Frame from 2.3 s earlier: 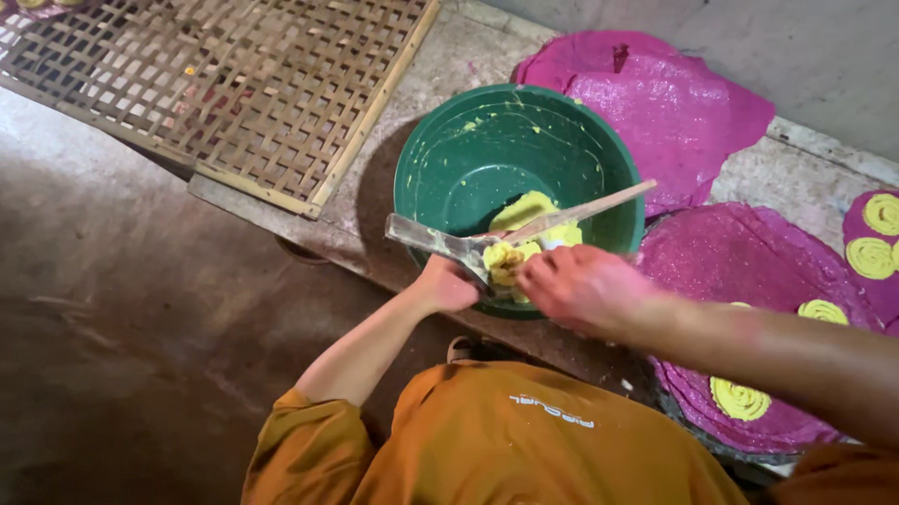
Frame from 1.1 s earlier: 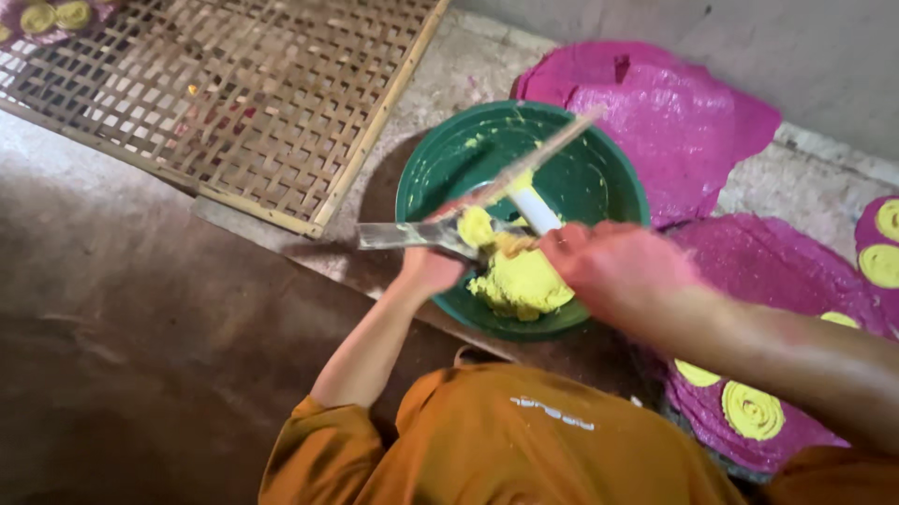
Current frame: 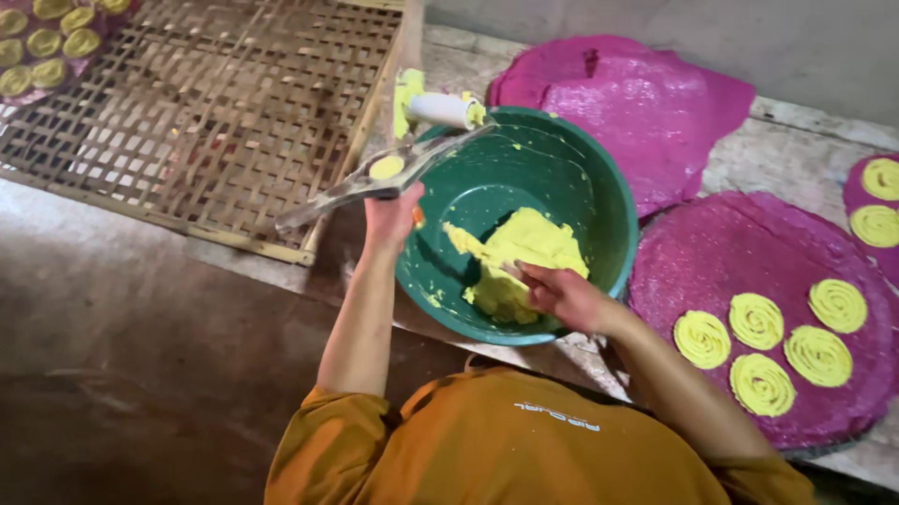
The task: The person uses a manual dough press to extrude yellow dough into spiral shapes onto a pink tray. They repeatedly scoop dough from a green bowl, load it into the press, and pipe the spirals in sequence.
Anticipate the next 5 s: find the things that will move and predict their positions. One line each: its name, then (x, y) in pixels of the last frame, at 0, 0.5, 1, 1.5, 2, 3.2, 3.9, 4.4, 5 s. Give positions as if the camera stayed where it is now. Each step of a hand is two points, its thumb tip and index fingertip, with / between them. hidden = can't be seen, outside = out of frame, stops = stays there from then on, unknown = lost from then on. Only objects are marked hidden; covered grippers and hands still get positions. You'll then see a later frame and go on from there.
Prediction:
wooden manual dough press: (400, 147) (706, 327) (890, 415) outside outside outside (771, 375) (747, 329) (774, 319)
wooden dough spatula: (494, 261) (526, 284) stops
round tray with pink liner: (761, 320) (761, 320) (761, 320) (744, 320) (755, 337) (726, 327) (762, 316) stops
left hand: (423, 187)/(413, 167) (623, 375)/(637, 315) (848, 448)/(872, 398) (709, 269)/(697, 226) (657, 345)/(648, 305) (636, 358)/(640, 339) (720, 242)/(779, 238) (673, 235)/(695, 240) (689, 223)/(717, 231)
right hand: (530, 293)/(513, 261) (828, 332)/outside outside outside outside outside/(869, 425) (880, 422)/(784, 440) (799, 375)/(773, 427) (848, 363)/(807, 403)

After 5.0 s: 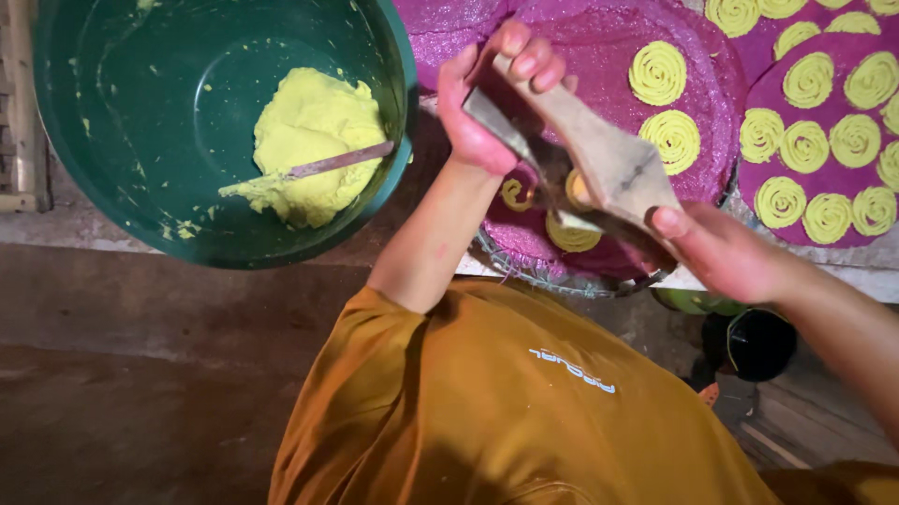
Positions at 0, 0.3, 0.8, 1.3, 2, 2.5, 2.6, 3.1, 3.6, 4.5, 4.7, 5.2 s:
wooden manual dough press: (590, 171) (552, 167) (592, 151) (592, 184) (545, 172) (626, 196) (634, 213) (655, 185) (659, 128) (705, 151) (725, 171) (752, 182)
left hand: (467, 48)/(507, 55) (417, 27)/(465, 33) (468, 4)/(518, 16) (474, 51)/(518, 60) (405, 31)/(451, 40) (509, 49)/(556, 61) (516, 59)/(559, 83) (568, 35)/(610, 44) outside (504, 175)/(512, 162) (481, 188)/(498, 179) (476, 187)/(500, 159)
right hand: (666, 211)/(636, 240) (621, 209)/(603, 251) (650, 188)/(648, 236) (662, 216)/(631, 265) (603, 204)/(591, 257) (705, 240)/(662, 284) (724, 262)/(666, 300) (723, 229)/(673, 271) (703, 175)/(673, 196) (742, 220)/(663, 203) (760, 242)/(675, 213) (775, 258)/(692, 224)

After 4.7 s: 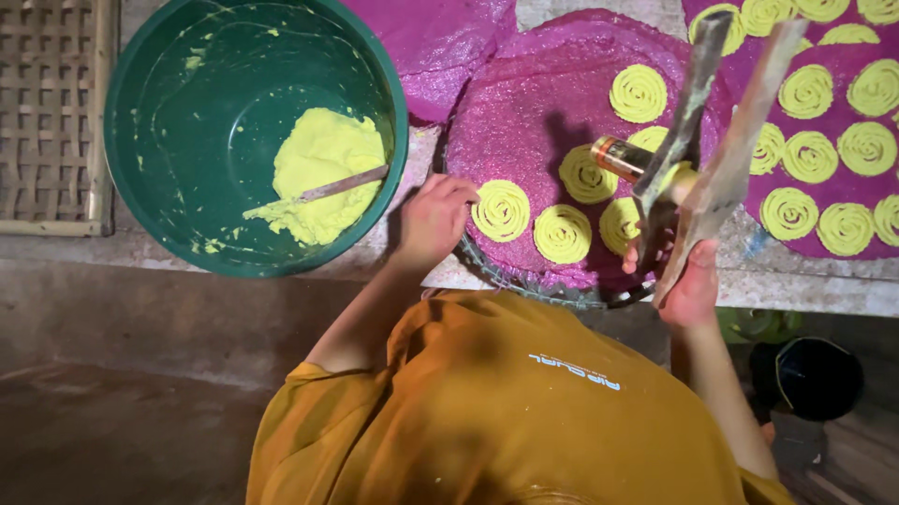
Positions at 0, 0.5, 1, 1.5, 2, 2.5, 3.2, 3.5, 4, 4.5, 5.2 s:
wooden manual dough press: (685, 180) (714, 189) (740, 193) (619, 172) (553, 164) (546, 167) (581, 165) (536, 142) (591, 143) (537, 174) (640, 201)
round tray with pink liner: (584, 160) (581, 157) (582, 159) (564, 155) stops
left hand: (461, 204)/(475, 195) (458, 204)/(477, 177) (461, 185)/(457, 164) (480, 148)/(487, 96) (435, 72)/(473, 92) (421, 75)/(459, 95) (461, 62)/(499, 83) (408, 34)/(453, 58) (472, 40)/(508, 59) (420, 71)/(454, 92) (520, 64)/(550, 91)
right hand: (721, 245)/(647, 223) (740, 260)/(665, 232) (761, 265)/(678, 233) (680, 226)/(617, 244) (603, 188)/(605, 215) (602, 189)/(609, 218) (640, 185)/(645, 224) (588, 166)/(601, 203) (644, 164)/(647, 198) (592, 194)/(596, 238) (711, 233)/(701, 282)

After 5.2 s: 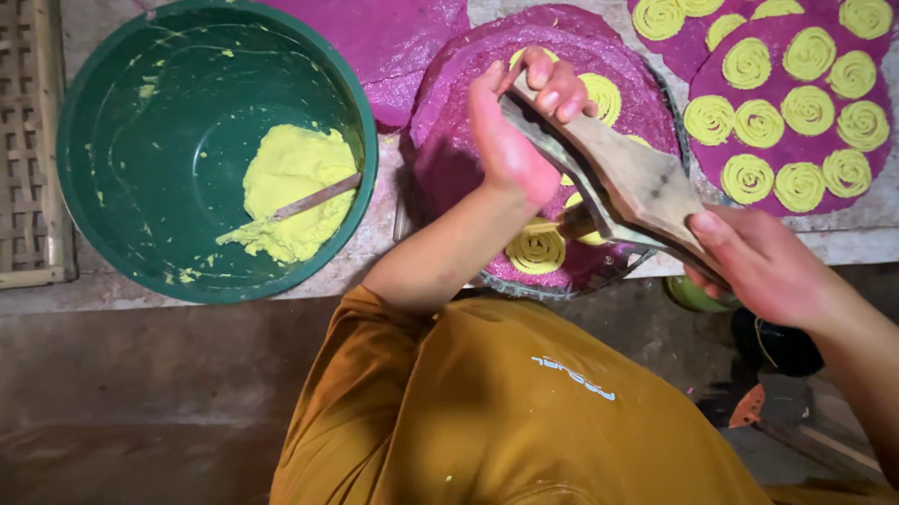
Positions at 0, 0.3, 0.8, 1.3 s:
wooden manual dough press: (629, 189) (647, 174) (610, 117) (553, 92)
left hand: (500, 66)/(532, 89) (531, 39)/(562, 63) outside/(524, 19) (446, 13)/(485, 17)
right hand: (701, 215)/(696, 265) (715, 200)/(710, 255) (665, 143)/(652, 169) (605, 125)/(610, 154)

